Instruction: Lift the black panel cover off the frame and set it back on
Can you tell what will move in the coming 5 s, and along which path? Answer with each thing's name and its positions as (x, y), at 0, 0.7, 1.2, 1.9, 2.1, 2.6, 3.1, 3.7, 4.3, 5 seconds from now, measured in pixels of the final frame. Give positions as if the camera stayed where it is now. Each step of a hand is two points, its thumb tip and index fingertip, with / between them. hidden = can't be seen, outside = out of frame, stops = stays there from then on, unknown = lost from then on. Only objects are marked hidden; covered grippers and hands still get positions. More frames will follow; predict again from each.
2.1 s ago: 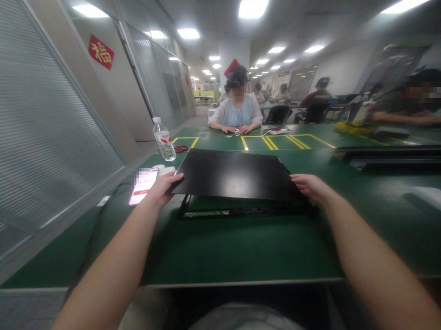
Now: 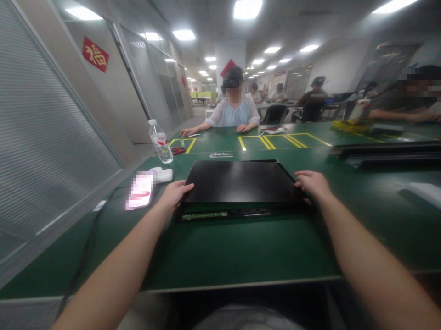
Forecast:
left hand: (198, 187)/(195, 184) (198, 186)/(195, 181) (197, 186)/(195, 179) (199, 186)/(195, 179) (197, 186)/(195, 179) (198, 186)/(195, 179) (194, 184)/(192, 180) (195, 194)/(192, 194) (194, 193)/(191, 194) (194, 193)/(189, 191)

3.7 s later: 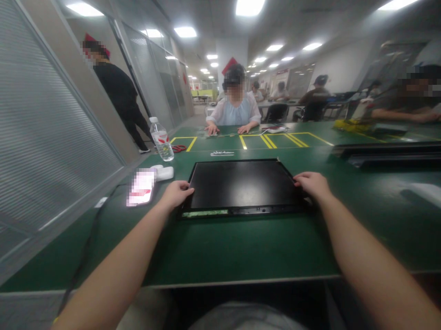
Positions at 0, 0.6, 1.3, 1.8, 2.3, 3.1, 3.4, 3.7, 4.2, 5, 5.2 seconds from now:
left hand: (196, 192)/(192, 192) (194, 191)/(192, 192) (195, 192)/(190, 189) (196, 195)/(192, 186) (198, 209)/(199, 200) (201, 204)/(200, 200) (188, 186)/(189, 184) (187, 188)/(191, 182) (186, 190)/(193, 186) (186, 188)/(190, 182) (187, 189)/(185, 188)

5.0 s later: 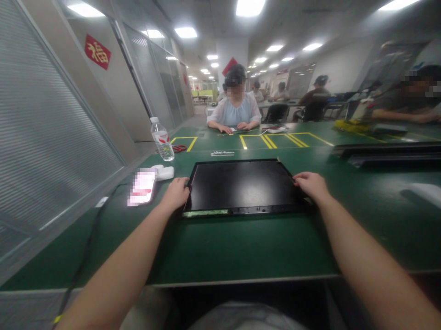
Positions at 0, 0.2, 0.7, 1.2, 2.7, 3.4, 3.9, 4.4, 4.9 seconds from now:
left hand: (186, 188)/(190, 182) (188, 189)/(185, 188) (187, 189)/(187, 190) (187, 190)/(187, 191) (187, 181)/(182, 183) (193, 180)/(186, 177) (196, 185)/(195, 177) (197, 185)/(195, 181) (199, 189)/(196, 184)

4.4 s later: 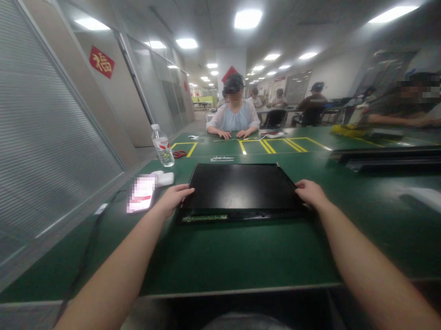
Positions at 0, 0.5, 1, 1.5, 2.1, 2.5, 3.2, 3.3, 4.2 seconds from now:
black panel cover: (240, 185) (240, 186) (240, 185) (239, 176) (241, 174) (241, 176) (245, 175) (246, 175) (285, 164)
left hand: (197, 191)/(195, 187) (199, 194)/(196, 190) (198, 191)/(195, 187) (195, 182)/(195, 176) (194, 183)/(194, 174) (194, 183)/(192, 174) (192, 186)/(191, 178) (193, 186)/(193, 178) (189, 193)/(188, 189)
right hand: (297, 192)/(294, 189) (297, 193)/(294, 189) (296, 192)/(293, 188) (293, 183)/(291, 184) (294, 180)/(292, 180) (295, 180)/(293, 178) (300, 173)/(296, 173) (303, 171)/(299, 171) (318, 172)/(324, 170)

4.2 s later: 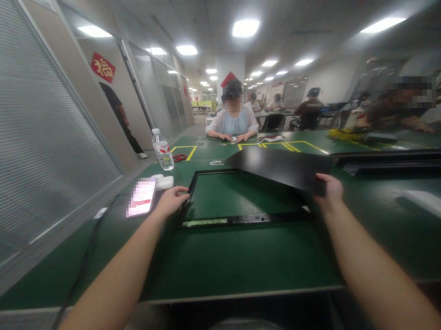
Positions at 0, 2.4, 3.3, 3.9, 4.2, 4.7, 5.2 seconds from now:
black panel cover: (284, 168) (271, 170) (234, 176) (233, 178) (233, 180) (234, 184) (236, 185)
left hand: (189, 196)/(188, 192) (189, 184)/(188, 184) (182, 182)/(184, 174) (185, 185)/(185, 177) (188, 186)/(187, 178) (189, 188)/(189, 182) (193, 191)/(192, 185)
right hand: (316, 175)/(322, 174) (313, 175)/(316, 172) (296, 179)/(292, 175) (296, 180)/(292, 175) (295, 178)/(290, 178) (294, 177)/(290, 180) (296, 177)/(294, 181)

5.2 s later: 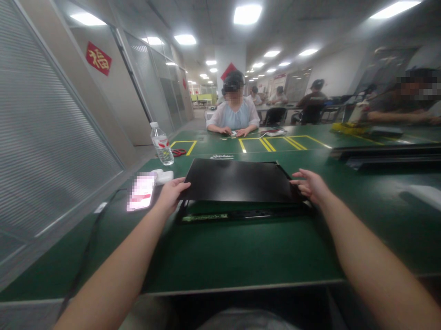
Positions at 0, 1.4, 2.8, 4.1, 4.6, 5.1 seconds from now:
right hand: (298, 171)/(295, 175) (298, 170)/(295, 176) (291, 174)/(290, 182) (287, 183)/(291, 186) (288, 184)/(291, 186) (292, 180)/(292, 184)

